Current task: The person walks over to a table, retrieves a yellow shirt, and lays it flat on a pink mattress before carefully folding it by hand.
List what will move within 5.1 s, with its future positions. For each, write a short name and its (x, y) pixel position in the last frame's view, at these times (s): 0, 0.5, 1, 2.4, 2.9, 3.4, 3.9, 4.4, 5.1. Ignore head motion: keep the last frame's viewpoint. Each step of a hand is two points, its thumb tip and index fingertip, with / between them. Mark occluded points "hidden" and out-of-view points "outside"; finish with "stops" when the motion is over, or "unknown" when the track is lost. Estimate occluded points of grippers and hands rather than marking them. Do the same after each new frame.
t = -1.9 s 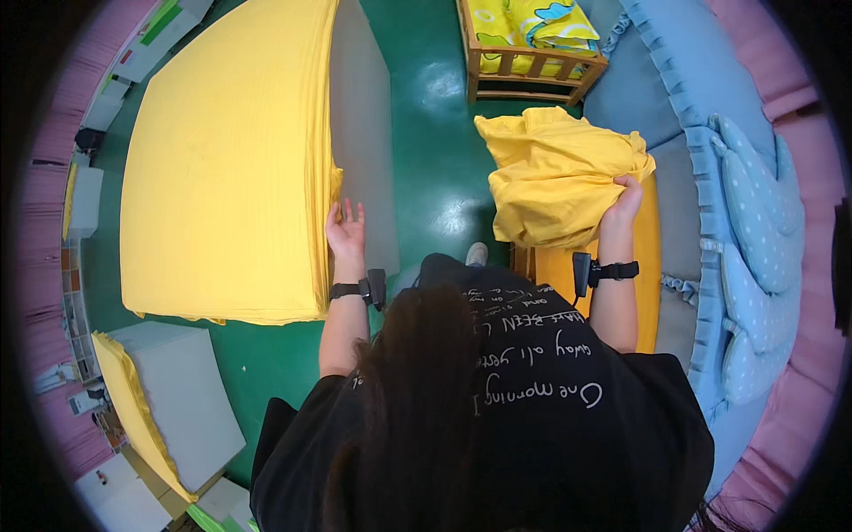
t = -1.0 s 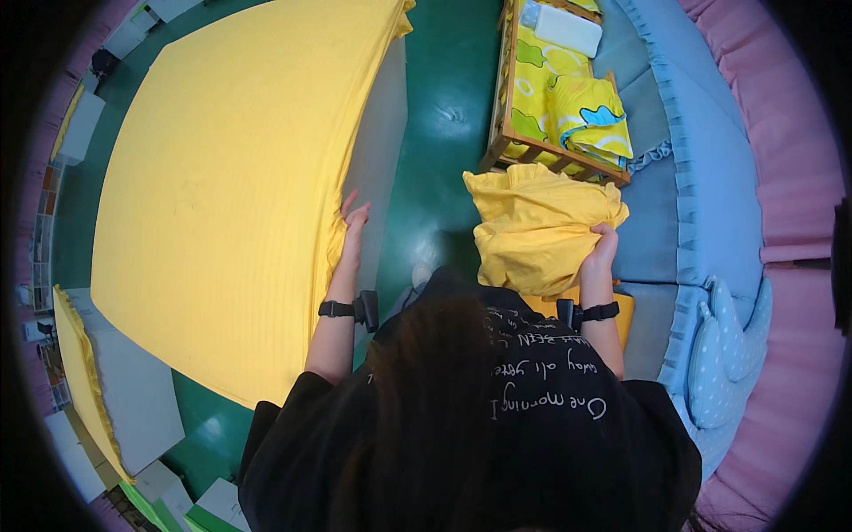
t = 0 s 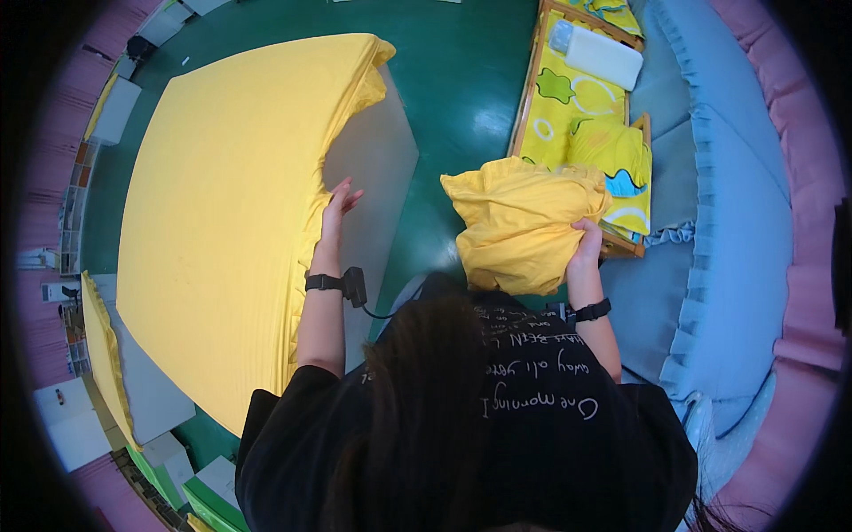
yellow ruffled cloth cover: (524, 222) (483, 157) (467, 86) outside outside outside outside outside outside
left hand: (345, 186)/(350, 180) (366, 139)/(377, 137) (409, 102)/(418, 91) (521, 2)/outside outside outside outside outside outside
right hand: (576, 224)/(568, 208) (536, 144)/(529, 135) (516, 71)/(510, 69) (570, 11)/(570, 13) outside outside outside (632, 10)/(637, 16) (665, 16)/(668, 21)

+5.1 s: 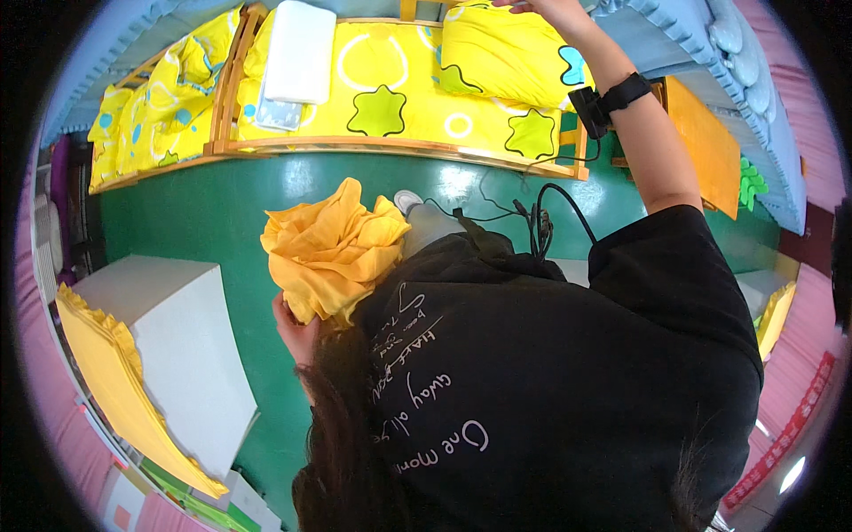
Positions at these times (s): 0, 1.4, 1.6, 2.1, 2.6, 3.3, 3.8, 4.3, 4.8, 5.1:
yellow ruffled cloth cover: (334, 253) (280, 400) (270, 393) (239, 400) (225, 420) (247, 445) (248, 456) (253, 470) (276, 508) (278, 514)
left hand: (316, 303)/(288, 287) (297, 408)/(289, 415) (285, 399)/(281, 408) (259, 409)/(257, 417) (240, 427)/(237, 433) (257, 448)/(257, 454) (256, 459)/(258, 464) (263, 473)/(263, 476) (278, 508)/(281, 511) (282, 516)/(284, 518)
right hand: outside (158, 332)/(161, 332) (147, 319)/(151, 318) (133, 313)/(137, 312) (127, 347)/(126, 347) (163, 417)/(160, 414) (177, 408)/(184, 406) (204, 413)/(208, 407) (232, 475)/(233, 472) (245, 511)/(246, 510)

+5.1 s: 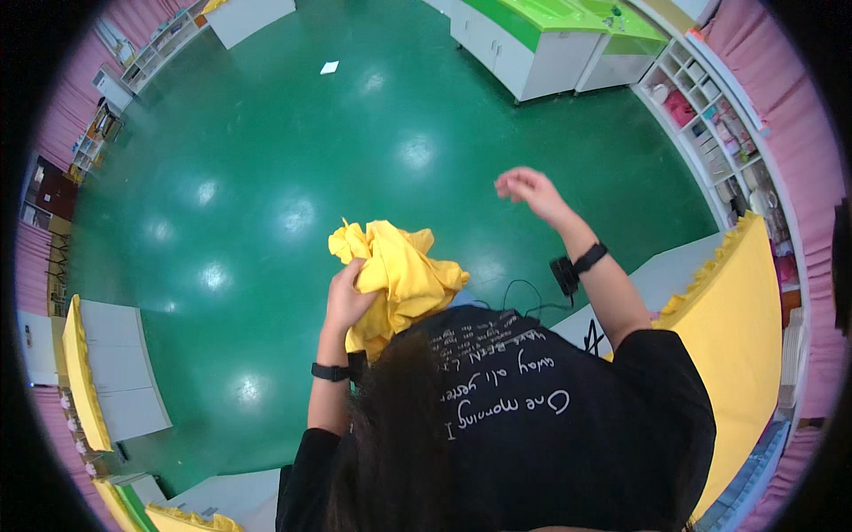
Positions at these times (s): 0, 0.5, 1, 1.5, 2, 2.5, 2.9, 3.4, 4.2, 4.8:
yellow ruffled cloth cover: (395, 277) (378, 144) (349, 42) (366, 12) outside outside outside outside outside outside
left hand: (381, 285)/(371, 268) (360, 155)/(353, 140) (352, 50)/(346, 44) (367, 18)/(363, 15) (358, 1)/outside outside outside outside outside outside
right hand: (510, 184)/(503, 184) (425, 56)/(421, 58) (365, 46)/(366, 21) (377, 14)/(372, 2) outside outside outside outside outside outside

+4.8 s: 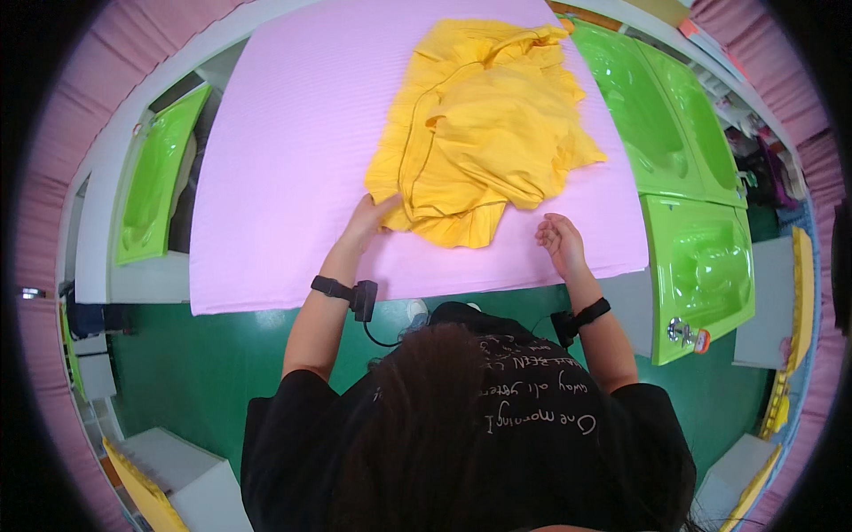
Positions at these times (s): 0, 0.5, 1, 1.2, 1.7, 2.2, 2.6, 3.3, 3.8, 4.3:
yellow ruffled cloth cover: (486, 130) (495, 118) (580, 180) (636, 208) (671, 208) (632, 126) (470, 159) (464, 139) (408, 87) (407, 121)
left hand: (393, 199)/(391, 195) (518, 217)/(516, 192) (490, 236)/(501, 224) (479, 189)/(484, 183) (513, 96)/(519, 99) outside (396, 252)/(396, 230) (364, 153)/(354, 141) (239, 94)/(215, 82) (348, 139)/(340, 131)
right hand: (554, 218)/(546, 217) (521, 248)/(542, 209) (705, 267)/(693, 234) (747, 310)/(747, 277) (769, 340)/(774, 315) (750, 272)/(746, 247) (734, 247)/(727, 225) (679, 269)/(689, 238) (705, 270)/(713, 253) (737, 273)/(731, 259)

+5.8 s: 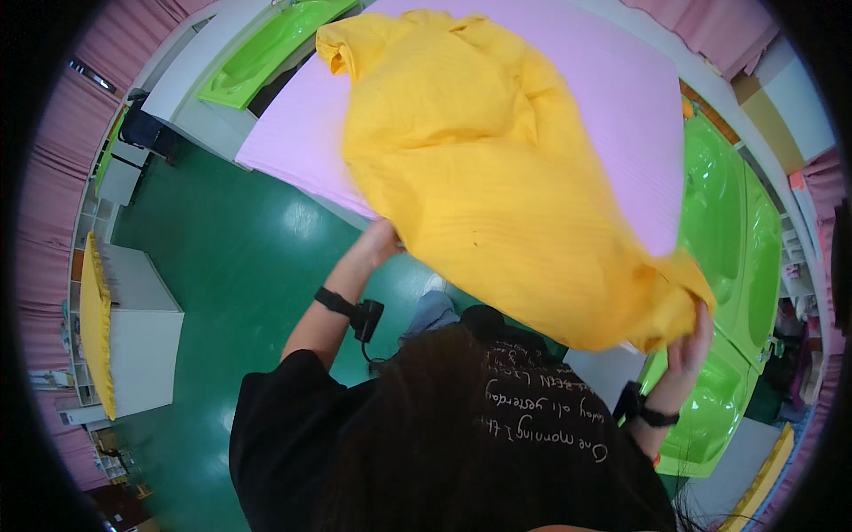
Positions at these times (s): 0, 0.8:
yellow ruffled cloth cover: (486, 180) (509, 183)
left hand: (403, 203)/(417, 205) (536, 289)/(538, 274)
right hand: (700, 304)/(691, 281) (659, 261)/(621, 232)

